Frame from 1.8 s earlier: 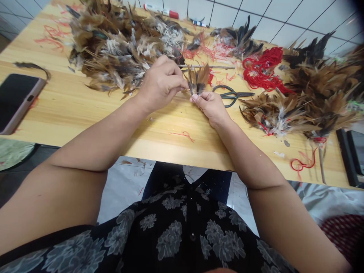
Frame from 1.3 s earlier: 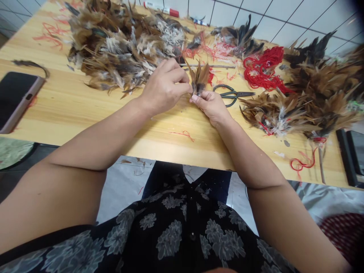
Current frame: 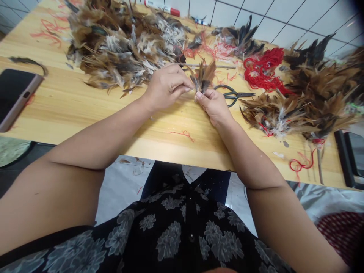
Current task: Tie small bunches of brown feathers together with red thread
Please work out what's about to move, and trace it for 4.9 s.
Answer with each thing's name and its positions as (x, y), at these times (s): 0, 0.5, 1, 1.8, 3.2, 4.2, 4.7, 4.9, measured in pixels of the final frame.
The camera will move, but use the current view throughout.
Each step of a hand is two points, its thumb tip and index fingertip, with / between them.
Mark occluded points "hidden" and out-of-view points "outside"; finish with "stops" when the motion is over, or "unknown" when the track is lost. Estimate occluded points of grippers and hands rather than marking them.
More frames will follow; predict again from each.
small bunch of brown feathers: (203, 79) (201, 80) (200, 81) (199, 81) (190, 80) (187, 76) (192, 79) (193, 79)
left hand: (192, 87)/(191, 93) (192, 89)/(190, 95) (194, 93)/(189, 95) (190, 95)/(187, 100) unknown
right hand: (183, 84)/(197, 99) (181, 84)/(195, 99) (179, 92)/(194, 102) (184, 96)/(192, 103) (178, 98)/(187, 104) (175, 97)/(185, 103) (176, 98)/(190, 108) (178, 96)/(186, 107)

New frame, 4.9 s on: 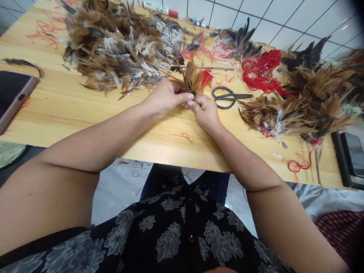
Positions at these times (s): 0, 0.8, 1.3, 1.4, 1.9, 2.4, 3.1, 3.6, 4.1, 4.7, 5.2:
small bunch of brown feathers: (192, 81) (212, 71) (211, 69) (211, 68) (208, 68) (209, 71) (205, 72) (201, 77) (189, 84) (196, 80) (193, 79)
single brown and white feather: hidden hidden hidden hidden hidden hidden (155, 71) (186, 92) (186, 100) hidden hidden
left hand: (202, 98)/(188, 97) (202, 101)/(194, 100) (206, 97)/(189, 101) (207, 95)/(189, 101) (204, 98)/(189, 99) (155, 64)/(146, 65) (170, 66)/(152, 66) (187, 93)/(183, 91) (183, 103)/(184, 105) (179, 79)/(177, 73) (201, 95)/(186, 102)
right hand: (176, 98)/(185, 108) (191, 83)/(191, 95) (190, 83)/(189, 94) (190, 84)/(188, 95) (189, 80)/(192, 96) (189, 85)/(197, 94) (187, 82)/(196, 96) (186, 84)/(193, 100) (178, 97)/(188, 106) (183, 93)/(193, 102) (179, 92)/(189, 106)

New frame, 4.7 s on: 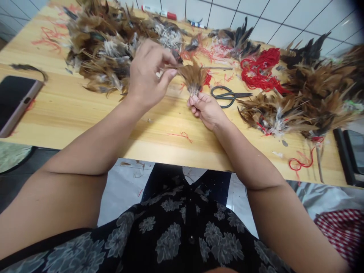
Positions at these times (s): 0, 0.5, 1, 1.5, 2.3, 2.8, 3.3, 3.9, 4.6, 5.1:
small bunch of brown feathers: (194, 80) (191, 79) (181, 71) (184, 76) (183, 76) (183, 74) (189, 79) (184, 74) (232, 50) (192, 74)
small clump of cut red threads: (208, 79) (208, 79) (208, 79) (208, 79) (208, 79) (208, 79) (208, 79) (208, 79) (204, 83) (201, 100)
left hand: (177, 80)/(176, 74) (199, 95)/(185, 102) (193, 80)/(182, 89) (196, 86)/(183, 93) (198, 88)/(184, 94) (197, 88)/(181, 93) (198, 97)/(184, 98) (196, 90)/(182, 85) (191, 82)/(192, 82) (198, 91)/(191, 86)
right hand: (182, 93)/(191, 102) (178, 93)/(188, 106) (174, 95)/(188, 103) (172, 91)/(191, 102) (173, 89)/(190, 102) (175, 86)/(187, 97) (171, 95)/(185, 104) (181, 90)/(189, 102) (216, 69)/(219, 77) (195, 90)/(199, 96)

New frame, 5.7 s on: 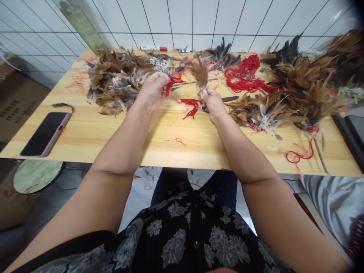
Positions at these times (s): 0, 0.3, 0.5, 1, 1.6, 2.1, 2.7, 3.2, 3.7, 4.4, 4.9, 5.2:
small bunch of brown feathers: (201, 75) (194, 75) (195, 76) (197, 74) (196, 75) (189, 80) (192, 79) (187, 81) (191, 80) (177, 110) (197, 76) (195, 77)
strand of red thread: (172, 82) (186, 91) (189, 97) (191, 94) (193, 99) (184, 93) (188, 91) (188, 100) (193, 98) (186, 100) (193, 95) (191, 102)
left hand: (175, 76)/(164, 82) (190, 87)/(180, 90) (191, 96)/(185, 96) (188, 95)/(183, 95) (193, 101)/(187, 99) (181, 78)/(170, 84) (188, 87)/(176, 92) (193, 92)/(182, 93) (190, 101)/(183, 103) (186, 97)/(181, 98) (194, 93)/(184, 96) (199, 94)/(188, 97)
right hand: (197, 90)/(198, 95) (189, 92)/(191, 94) (188, 92)/(191, 96) (194, 93)/(195, 94) (189, 92)/(193, 95) (190, 94)/(193, 100) (190, 95)/(191, 99) (185, 95)/(190, 103) (194, 92)/(198, 100) (188, 108)/(192, 110) (186, 93)/(195, 96) (184, 95)/(193, 98)

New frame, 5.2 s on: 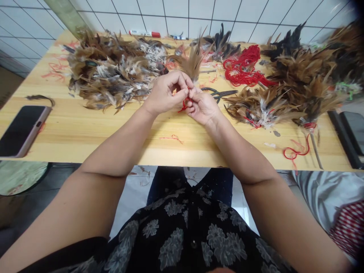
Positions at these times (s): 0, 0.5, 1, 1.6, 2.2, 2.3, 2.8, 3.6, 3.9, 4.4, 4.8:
strand of red thread: (188, 96) (186, 94) (185, 92) (185, 92) (185, 94) (185, 94) (186, 96) (189, 88) stops
left hand: (197, 87)/(185, 90) (193, 88)/(184, 88) (188, 88)/(184, 89) (187, 90)/(183, 91) (185, 92)/(183, 92) (186, 92)/(184, 92) (186, 100)/(183, 95) (194, 83)/(185, 83) (188, 87)/(183, 87) (189, 86)/(186, 85) (189, 84)/(188, 85)
right hand: (180, 88)/(190, 92) (178, 93)/(187, 95) (179, 93)/(187, 93) (178, 93)/(189, 95) (178, 95)/(186, 94) (178, 96)/(186, 94) (178, 93)/(185, 93) (180, 87)/(191, 93) (183, 88)/(189, 93) stops

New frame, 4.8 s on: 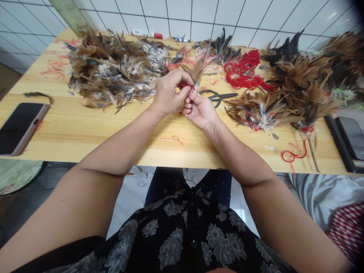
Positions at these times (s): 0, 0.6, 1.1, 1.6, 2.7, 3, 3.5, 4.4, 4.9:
small bunch of brown feathers: (196, 73) (196, 77) (195, 83) (195, 83) (187, 93) (187, 94) (188, 95) (191, 89) (191, 91)
strand of red thread: (191, 88) (193, 91) (194, 96) (193, 97) (191, 95) (191, 96) (192, 95) (193, 91) (193, 92)
left hand: (191, 86)/(189, 87) (193, 88)/(187, 90) (189, 90)/(186, 91) (191, 91)/(188, 91) (197, 86)/(182, 88) (198, 90)/(183, 89) (197, 94)/(184, 90) (193, 87)/(181, 84) (199, 84)/(182, 85)
right hand: (184, 91)/(191, 95) (187, 94)/(192, 98) (182, 99)/(188, 102) (184, 99)/(190, 102) (185, 89)/(190, 89) (186, 89)/(190, 93) (187, 94)/(193, 95) (189, 86)/(192, 89) (195, 91)/(191, 88)

